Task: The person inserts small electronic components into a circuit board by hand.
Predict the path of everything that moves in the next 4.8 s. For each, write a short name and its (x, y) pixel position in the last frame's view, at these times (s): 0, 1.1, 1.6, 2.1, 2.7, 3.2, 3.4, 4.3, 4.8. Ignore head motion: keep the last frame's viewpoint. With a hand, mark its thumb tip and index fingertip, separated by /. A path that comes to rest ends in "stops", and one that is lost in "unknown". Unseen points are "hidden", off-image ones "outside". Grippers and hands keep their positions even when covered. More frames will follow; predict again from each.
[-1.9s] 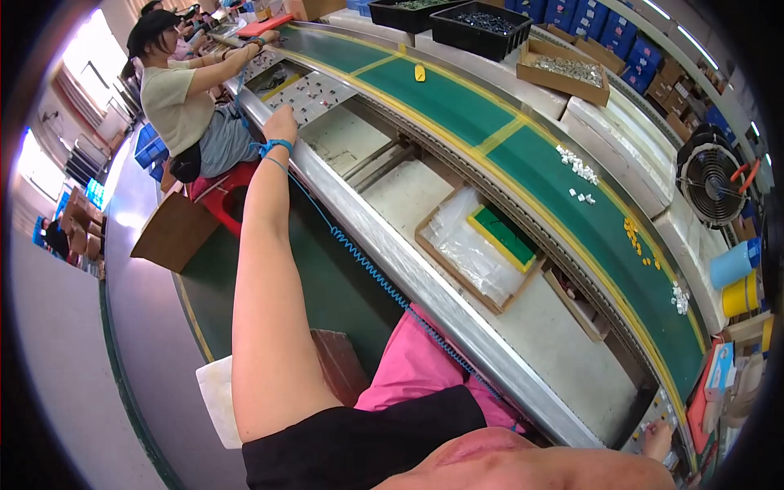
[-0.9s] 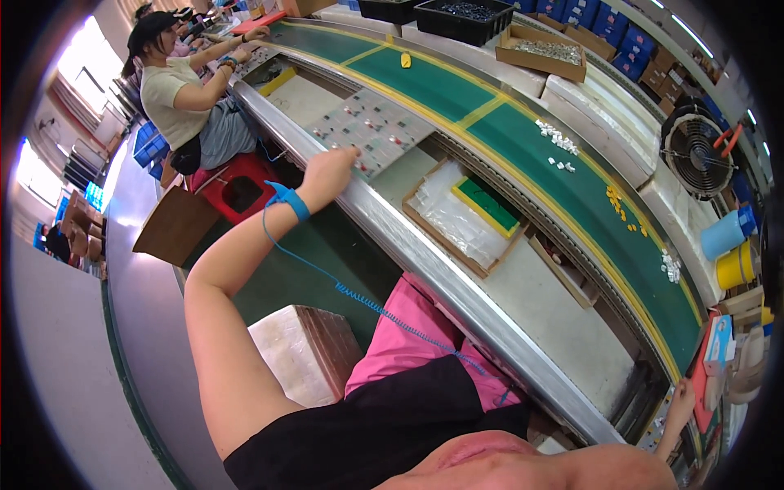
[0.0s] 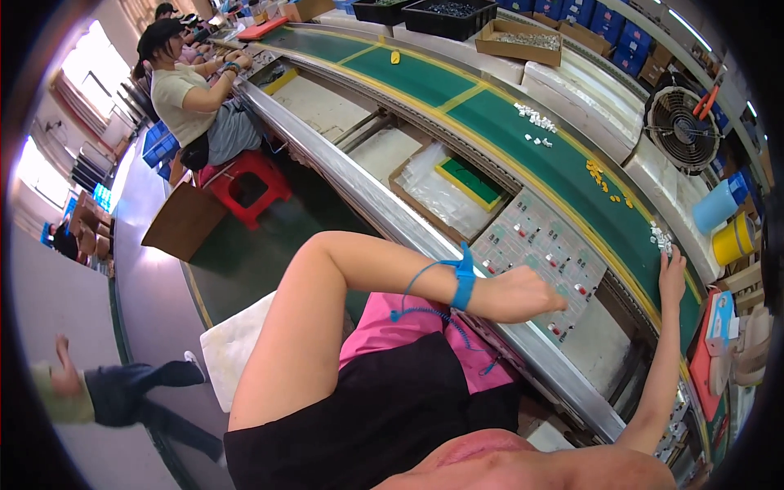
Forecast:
small white connector: hidden (582, 233) (584, 238) (586, 243) (590, 249) stops
small white connector: hidden hidden (645, 253) (598, 256) stops
small white connector: hidden hidden hidden hidden hidden (584, 223) (587, 227) (576, 264) (568, 285)
left hand: (541, 308)/(555, 302) (584, 241)/(582, 238) (585, 247)/(583, 246) (584, 246)/(587, 237) (593, 226)/(589, 232) (585, 216)/(588, 222) (585, 223)/(587, 226) (567, 275)/(574, 269) (571, 231)/(572, 235)
right hand: (665, 252)/(672, 246) (643, 253)/(650, 257) (633, 251)/(634, 247) (595, 259)/(593, 251) unknown

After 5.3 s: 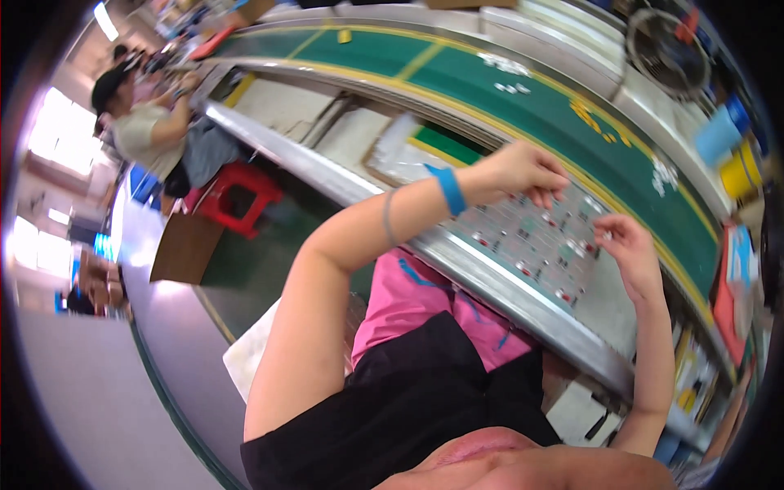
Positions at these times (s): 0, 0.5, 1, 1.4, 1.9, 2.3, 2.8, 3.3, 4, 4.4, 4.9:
small white connector: hidden hidden hidden (593, 216) (564, 179) (556, 174) (556, 176) (590, 201) stops
small white connector: hidden hidden hidden hidden hidden hidden hidden hidden hidden (675, 186) (641, 191)
left hand: (560, 180)/(560, 183) (558, 162)/(560, 165) (547, 153)/(547, 151) (538, 168)/(543, 168) (544, 171)/(544, 168) (523, 105)/(524, 95) (509, 90)/(514, 85) (502, 74)/(505, 71) (558, 149)/(556, 152) (569, 206)/(565, 207) (557, 237)/(557, 229)
right hand: (599, 243)/(595, 225) (597, 230)/(596, 229) (595, 224)/(597, 224) (589, 223)/(585, 213) (569, 184)/(567, 179) (562, 176)/(558, 172) (560, 181)/(558, 178) (635, 187)/(636, 180) (645, 173)/(654, 179) (672, 172)/(668, 182) (648, 183)/(638, 180)

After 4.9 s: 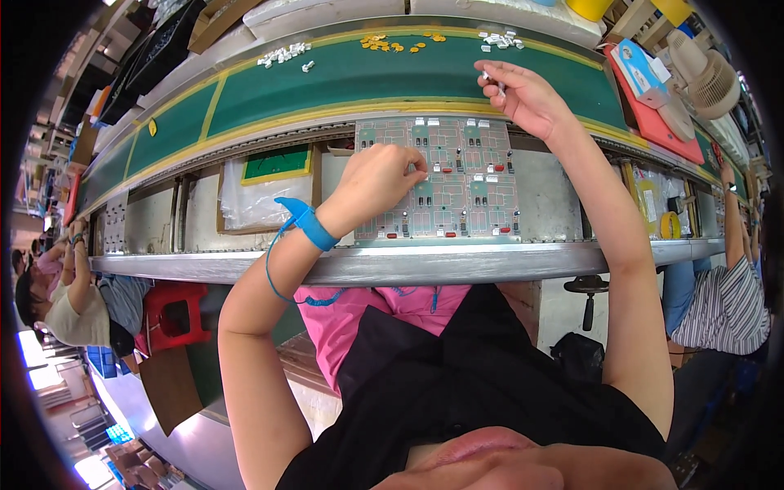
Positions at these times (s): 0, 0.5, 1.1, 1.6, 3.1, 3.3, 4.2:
small white connector: (486, 76) (451, 144) (438, 177) stops
left hand: (422, 177)/(420, 169) (420, 176)/(414, 166) (378, 145)/(386, 147) (354, 154)/(363, 143) (350, 132)/(351, 120) (321, 75)/(313, 69) (353, 103)/(354, 97)
right hand: (490, 63)/(479, 67) (458, 139)/(447, 143) (447, 177)/(449, 172) (459, 161)/(449, 150) (453, 167)/(446, 166) (431, 178)/(420, 170) (417, 153)/(393, 140)

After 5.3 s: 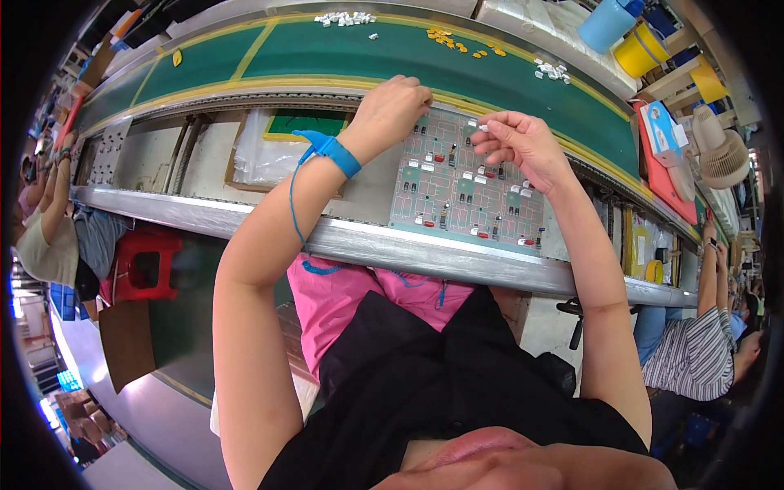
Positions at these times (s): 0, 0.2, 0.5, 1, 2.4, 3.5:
small white connector: (484, 127) (482, 129) (465, 125) (436, 114) stops
left hand: (422, 108)/(421, 105) (423, 108)/(418, 104) (424, 94)/(419, 91) (407, 81)/(403, 76) (453, 53)/(454, 53) (422, 71)/(421, 77)
right hand: (492, 122)/(483, 124) (490, 126)/(483, 129) (473, 124)/(464, 119) (446, 115)/(450, 110) (511, 38)/(500, 37) (467, 132)/(465, 132)

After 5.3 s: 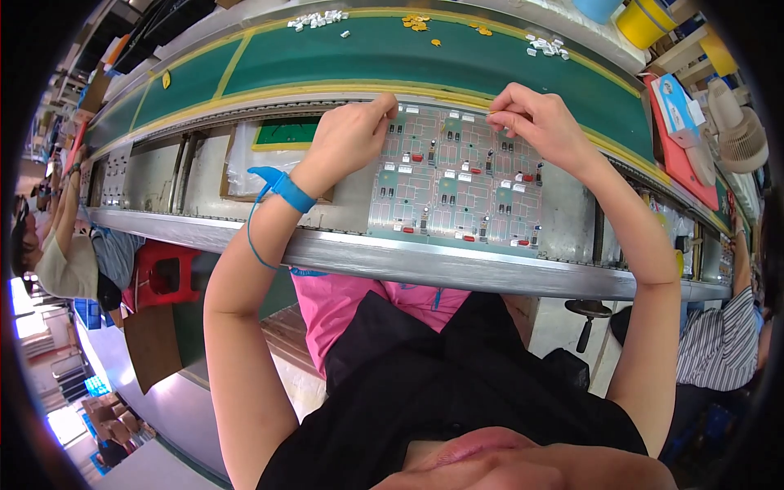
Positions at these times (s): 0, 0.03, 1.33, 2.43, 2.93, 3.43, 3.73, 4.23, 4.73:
yellow disc capacitor: hidden hidden hidden hidden hidden (475, 70) (443, 140) (435, 185) (433, 194)
left hand: (385, 119)/(386, 113) (386, 119)/(388, 114) (364, 113)/(368, 101) (366, 158)/(365, 157) (369, 179)/(366, 169) (369, 178)/(369, 167) (378, 180)/(381, 175) stops
right hand: (498, 111)/(491, 104) (500, 114)/(494, 109) (513, 137)/(508, 137) (489, 37)/(481, 28) (477, 59)/(473, 54) (481, 65)/(470, 70) (453, 135)/(446, 136) (443, 184)/(441, 180) (450, 189)/(439, 191)

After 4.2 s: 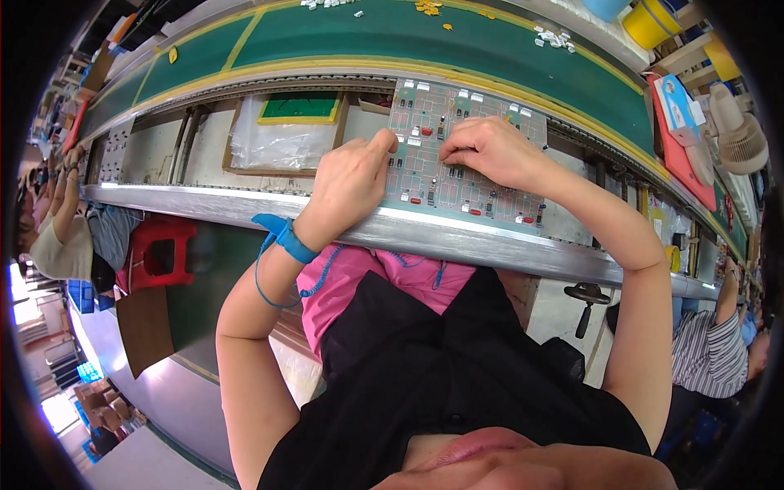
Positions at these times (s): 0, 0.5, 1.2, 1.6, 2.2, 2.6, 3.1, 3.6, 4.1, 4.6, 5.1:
green circuit board panel: (464, 154) (464, 154) (464, 154) (464, 154) (464, 154) (464, 154) (464, 154) (464, 154) (521, 168) (545, 174) (647, 216)
yellow disc capacitor: hidden hidden (524, 133) (521, 158) (495, 169) (496, 174) (497, 177) (495, 178) hidden hidden hidden
left hand: (385, 154)/(390, 148) (386, 154)/(390, 148) (354, 156)/(347, 141) (353, 156)/(350, 145) (350, 153)/(345, 146) (351, 155)/(346, 148) (351, 155)/(346, 148) (352, 154)/(348, 146) (350, 155)/(347, 146) (362, 161)/(359, 148) (366, 168)/(364, 153)
right hand: (452, 160)/(449, 156) (458, 165)/(447, 166) (524, 137)/(509, 120) (530, 160)/(522, 156) (504, 171)/(498, 166) (511, 173)/(502, 172) (511, 177)/(505, 179) (515, 181)/(502, 177) (564, 206)/(544, 190) (437, 240)/(442, 208) (584, 233)/(592, 224)

